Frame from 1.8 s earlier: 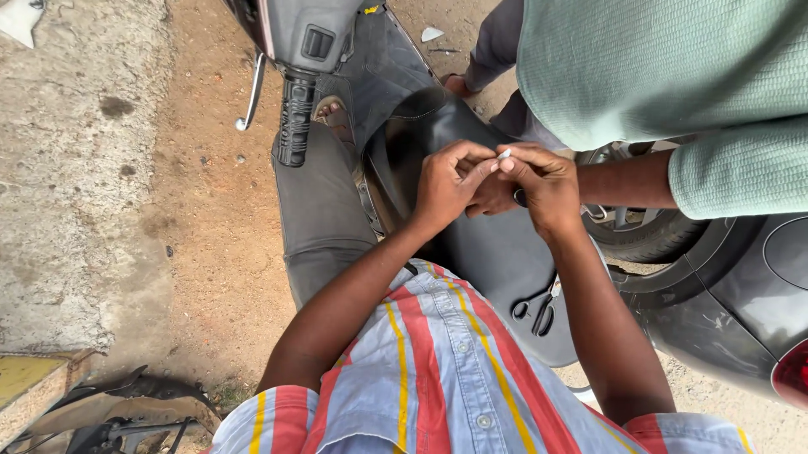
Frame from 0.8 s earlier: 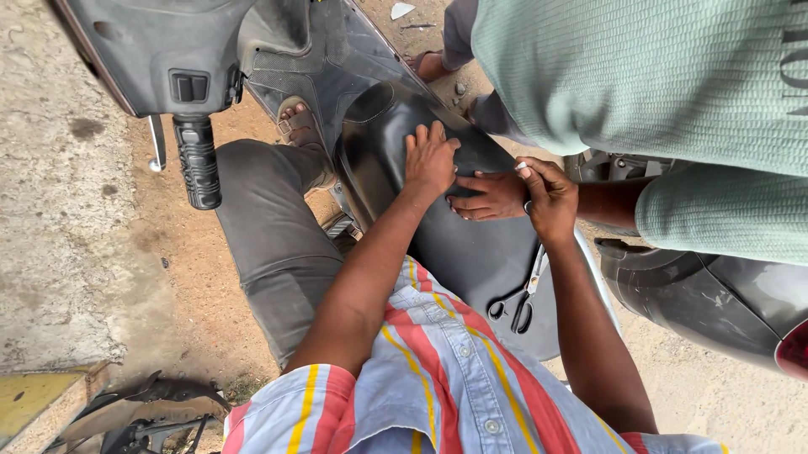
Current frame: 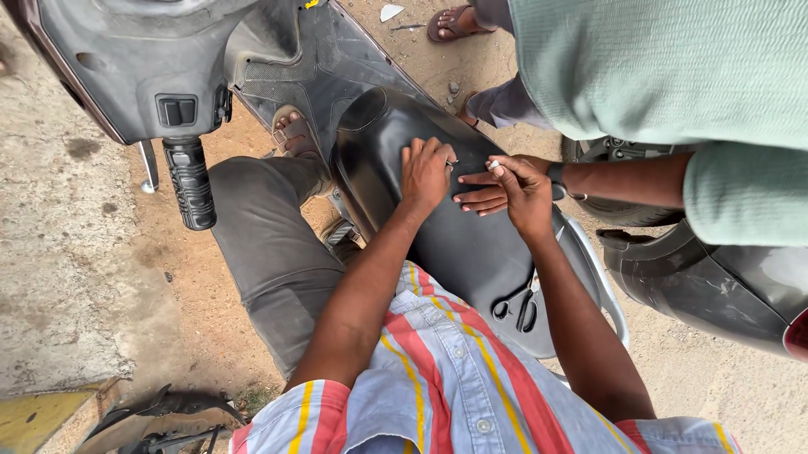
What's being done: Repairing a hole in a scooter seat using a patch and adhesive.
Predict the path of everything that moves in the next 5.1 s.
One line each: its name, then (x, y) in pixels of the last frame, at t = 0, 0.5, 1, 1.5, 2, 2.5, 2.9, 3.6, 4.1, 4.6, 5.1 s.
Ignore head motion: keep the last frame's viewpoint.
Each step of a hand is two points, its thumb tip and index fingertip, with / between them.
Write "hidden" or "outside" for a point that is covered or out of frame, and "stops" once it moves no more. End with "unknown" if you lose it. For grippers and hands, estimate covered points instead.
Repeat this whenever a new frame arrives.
small white adhesive tube: (494, 165) (484, 155) (465, 165) (451, 170) (446, 169) (446, 171) (452, 170) stops
left hand: (449, 168)/(451, 159) (448, 176)/(449, 169) (450, 186)/(451, 178) (451, 207)/(448, 187) (449, 213)/(448, 194) (457, 214)/(447, 192) (457, 216)/(447, 191) (457, 218)/(452, 186) (457, 219)/(451, 188) (454, 206)/(445, 162) (445, 206)/(447, 174)
right hand: (498, 166)/(491, 159) (488, 158)/(483, 149) (468, 168)/(464, 159) (461, 172)/(450, 162) (454, 171)/(450, 161) (450, 174)/(447, 165) (459, 170)/(455, 165) (459, 166)/(456, 160) (459, 166)/(456, 160) (463, 173)/(459, 166) (463, 167)/(461, 159)

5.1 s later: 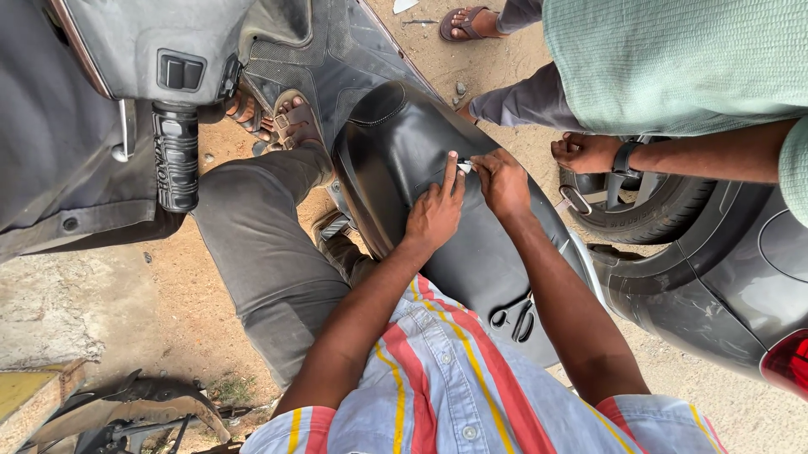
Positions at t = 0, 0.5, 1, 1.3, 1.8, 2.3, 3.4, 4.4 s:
left hand: (452, 204)/(458, 172) (452, 204)/(456, 173) (465, 171)/(462, 178) (463, 175)/(466, 176) (466, 178)/(467, 179) stops

